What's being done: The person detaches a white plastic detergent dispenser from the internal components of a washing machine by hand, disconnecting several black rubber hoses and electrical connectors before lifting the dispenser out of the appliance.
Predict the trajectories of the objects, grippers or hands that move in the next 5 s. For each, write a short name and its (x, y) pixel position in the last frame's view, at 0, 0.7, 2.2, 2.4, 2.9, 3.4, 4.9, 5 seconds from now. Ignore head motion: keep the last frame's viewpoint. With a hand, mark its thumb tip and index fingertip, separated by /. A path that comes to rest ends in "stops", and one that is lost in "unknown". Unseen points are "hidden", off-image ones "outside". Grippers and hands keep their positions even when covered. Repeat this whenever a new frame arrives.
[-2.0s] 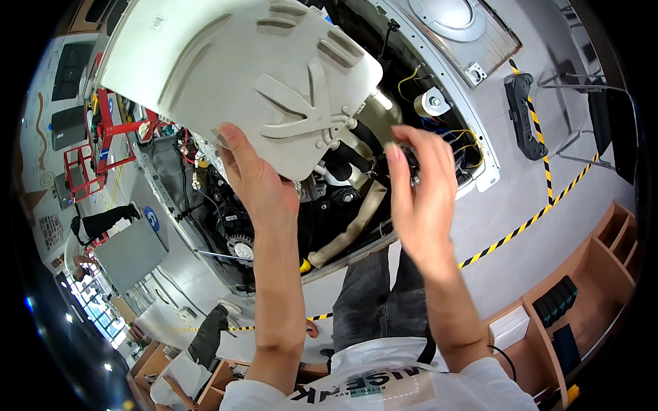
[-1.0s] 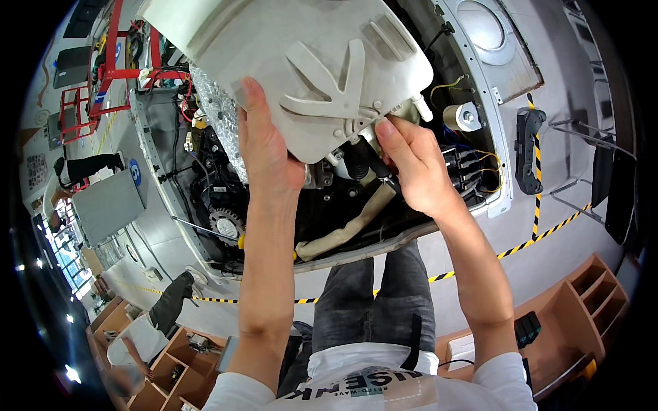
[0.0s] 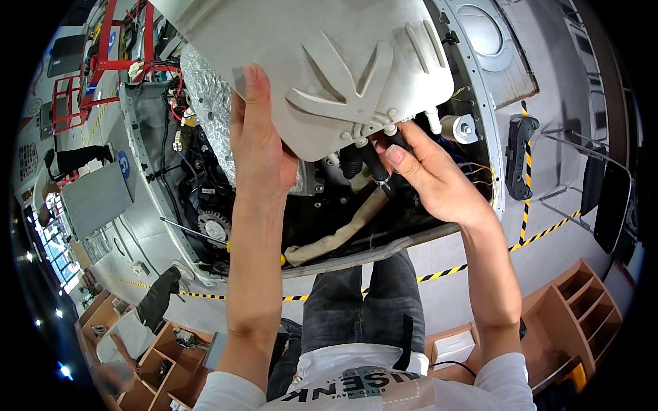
white plastic detergent dispenser: (319, 62) (286, 63) (305, 61) (320, 62) (316, 65) (249, 83) (227, 119) (231, 116)
black rubber hose: (396, 140) (388, 143) hidden hidden hidden (378, 138) (351, 170) (353, 167)
left hand: (248, 68)/(265, 53) (232, 91)/(230, 78) (230, 85)/(260, 68) (230, 75)/(266, 58) (239, 72)/(261, 58) (219, 112)/(228, 102) (327, 150)/(326, 110) (325, 147)/(324, 109)
right hand: (388, 145)/(373, 143) (381, 149)/(396, 147) (368, 135)/(379, 171) (369, 137)/(390, 175) (381, 127)/(388, 162) (357, 179)/(372, 150) (346, 183)/(367, 177) (347, 183)/(368, 177)

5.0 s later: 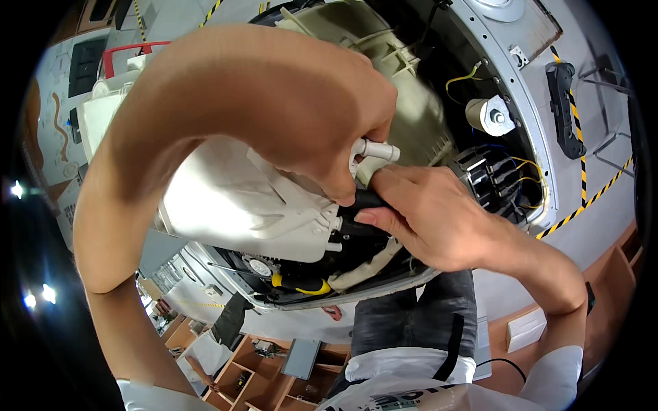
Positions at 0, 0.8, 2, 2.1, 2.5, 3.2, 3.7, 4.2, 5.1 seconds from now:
white plastic detergent dispenser: (221, 185) (224, 191) (190, 134) (190, 131) (192, 126) (192, 133) (192, 131) (191, 128) (196, 121)
black rubber hose: (366, 200) (377, 193) (377, 190) (376, 187) (376, 199) (379, 199) (385, 185) (386, 176) (381, 192)
left hand: (327, 189)/(319, 141) (329, 181)/(326, 137) (333, 185)/(363, 126) (331, 181)/(364, 125) (323, 188)/(370, 144) (334, 189)/(371, 144) (342, 179)/(368, 127) (342, 169)/(372, 114) (332, 183)/(371, 140)
right hand: (363, 219)/(390, 203) (366, 207)/(395, 198) (371, 205)/(394, 187) (372, 203)/(392, 183) (400, 208)/(399, 190) (381, 215)/(397, 193) (379, 195)/(404, 196) (377, 192)/(405, 195) (394, 206)/(404, 188)

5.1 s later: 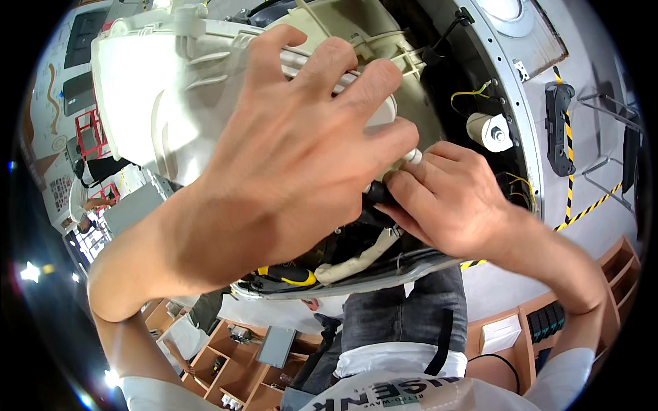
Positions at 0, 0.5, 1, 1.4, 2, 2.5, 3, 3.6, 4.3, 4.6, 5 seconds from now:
white plastic detergent dispenser: (200, 103) (193, 106) (200, 102) (206, 105) (193, 119) (198, 105) (202, 103) (197, 112) (187, 115) (186, 122) (196, 117)
left hand: (333, 180)/(380, 143) (341, 169)/(385, 121) (340, 171)/(382, 124) (340, 181)/(387, 143) (340, 179)/(385, 131) (348, 166)/(397, 116) (338, 177)/(389, 137) (340, 179)/(381, 141) (341, 180)/(377, 131) (342, 174)/(379, 124) (338, 185)/(378, 140)
right hand: (391, 207)/(403, 191) (373, 191)/(405, 200) (380, 198)/(400, 185) (400, 198)/(397, 184) (376, 201)/(397, 190) (379, 189)/(403, 195) (396, 194)/(397, 181) (374, 202)/(395, 187) (371, 195)/(396, 193) (374, 191)/(399, 190) (389, 205)/(396, 190)

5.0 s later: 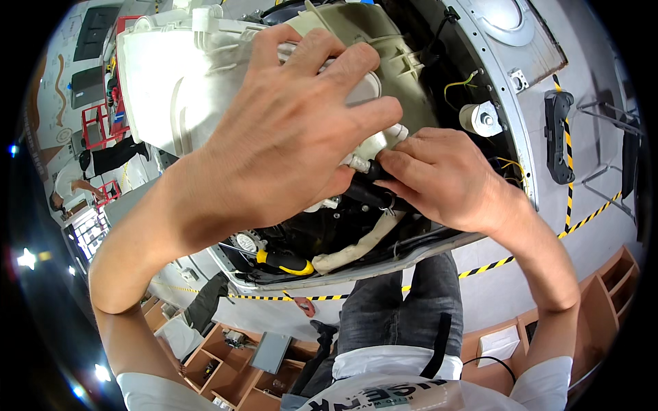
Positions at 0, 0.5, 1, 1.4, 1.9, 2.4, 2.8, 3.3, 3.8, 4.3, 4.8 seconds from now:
white plastic detergent dispenser: (214, 90) (198, 118) (203, 106) (200, 112) (201, 117) (201, 114) (202, 113) (199, 112) (196, 115) (215, 117) (217, 115)
black rubber hose: (379, 171) (380, 163) (381, 174) (385, 172) (391, 174) (390, 173) (390, 174) (404, 139) (399, 153) stops
left hand: (337, 161)/(373, 116) (334, 158)/(363, 107) (332, 164)/(364, 119) (333, 161)/(362, 117) (335, 162)/(366, 117) (331, 166)/(365, 117) (330, 167)/(362, 117) (330, 169)/(362, 119) (315, 158)/(369, 104) (341, 166)/(388, 112) (350, 160)/(389, 107)
right hand: (386, 186)/(392, 169) (373, 178)/(391, 171) (388, 189)/(388, 167) (385, 188)/(391, 167) (392, 187)/(395, 163) (389, 190)/(394, 165) (388, 193)/(393, 166) (413, 157)/(419, 134) (361, 203)/(369, 180) (369, 202)/(375, 177) (368, 208)/(376, 188)

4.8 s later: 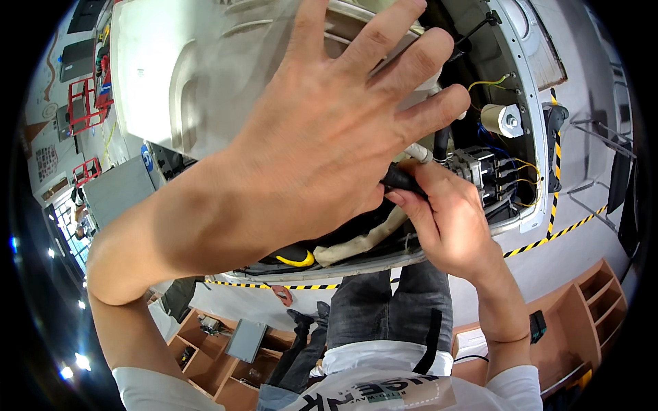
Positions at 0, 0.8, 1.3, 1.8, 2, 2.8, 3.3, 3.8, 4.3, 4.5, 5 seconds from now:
white plastic detergent dispenser: (236, 72) (243, 68) (208, 73) (275, 88) (290, 79) (336, 30) (353, 22) (381, 36) (388, 30) (360, 35) (340, 39)
black rubber hose with wire clamp: (402, 180) (403, 192) (402, 188) (422, 168) (415, 165) (399, 152) (415, 156) (426, 173) (436, 165) (425, 157) (425, 157)
left hand: (384, 143)/(440, 93) (383, 135)/(424, 82) (322, 132)/(343, 63) (283, 176)/(287, 136) (301, 114)/(312, 98) (330, 45)/(315, 38) (348, 47)/(321, 35) (326, 48)/(350, 39) (351, 34)/(352, 29) (320, 41)/(312, 29) (311, 54)/(301, 39)
right hand: (392, 197)/(400, 176) (396, 207)/(391, 195) (382, 205)/(383, 175) (419, 171)/(401, 182) (408, 169)/(393, 173) (385, 156)/(405, 167) (414, 156)/(395, 173) (423, 150)/(408, 182) (449, 132)/(413, 166) (525, 135)/(453, 125) (492, 191)/(500, 181)

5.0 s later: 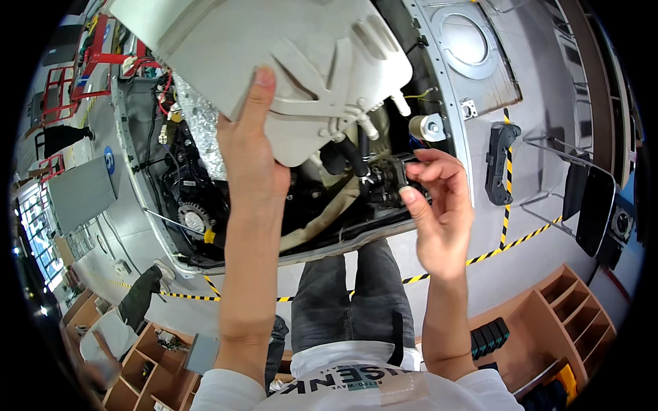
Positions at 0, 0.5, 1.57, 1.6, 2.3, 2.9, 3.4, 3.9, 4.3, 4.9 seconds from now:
white plastic detergent dispenser: (288, 60) (250, 67) (294, 86) (297, 85) (286, 97) (268, 109) (358, 28) (386, 8) (342, 5) outside
black rubber hose with wire clamp: (353, 157) (365, 158) (355, 174) (354, 175) (349, 178) (337, 175) (362, 160) (362, 160) (362, 160) hidden
left hand: (263, 70)/(259, 58) (266, 79)/(242, 71) (249, 91)/(267, 79) (250, 90)/(272, 78) (241, 97)/(259, 83) (242, 98)/(239, 88) (341, 69)/(308, 54) (316, 36)/(296, 30) (370, 160)/(348, 155) (371, 91)/(380, 112)
right hand: (410, 181)/(419, 173) (342, 149)/(353, 147) (357, 160)/(333, 185) (356, 160)/(334, 190) (329, 186)/(338, 174) (320, 178)/(335, 170) (437, 156)/(471, 104) (421, 87)/(410, 57) (395, 60)/(387, 52) (406, 25)/(396, 29)

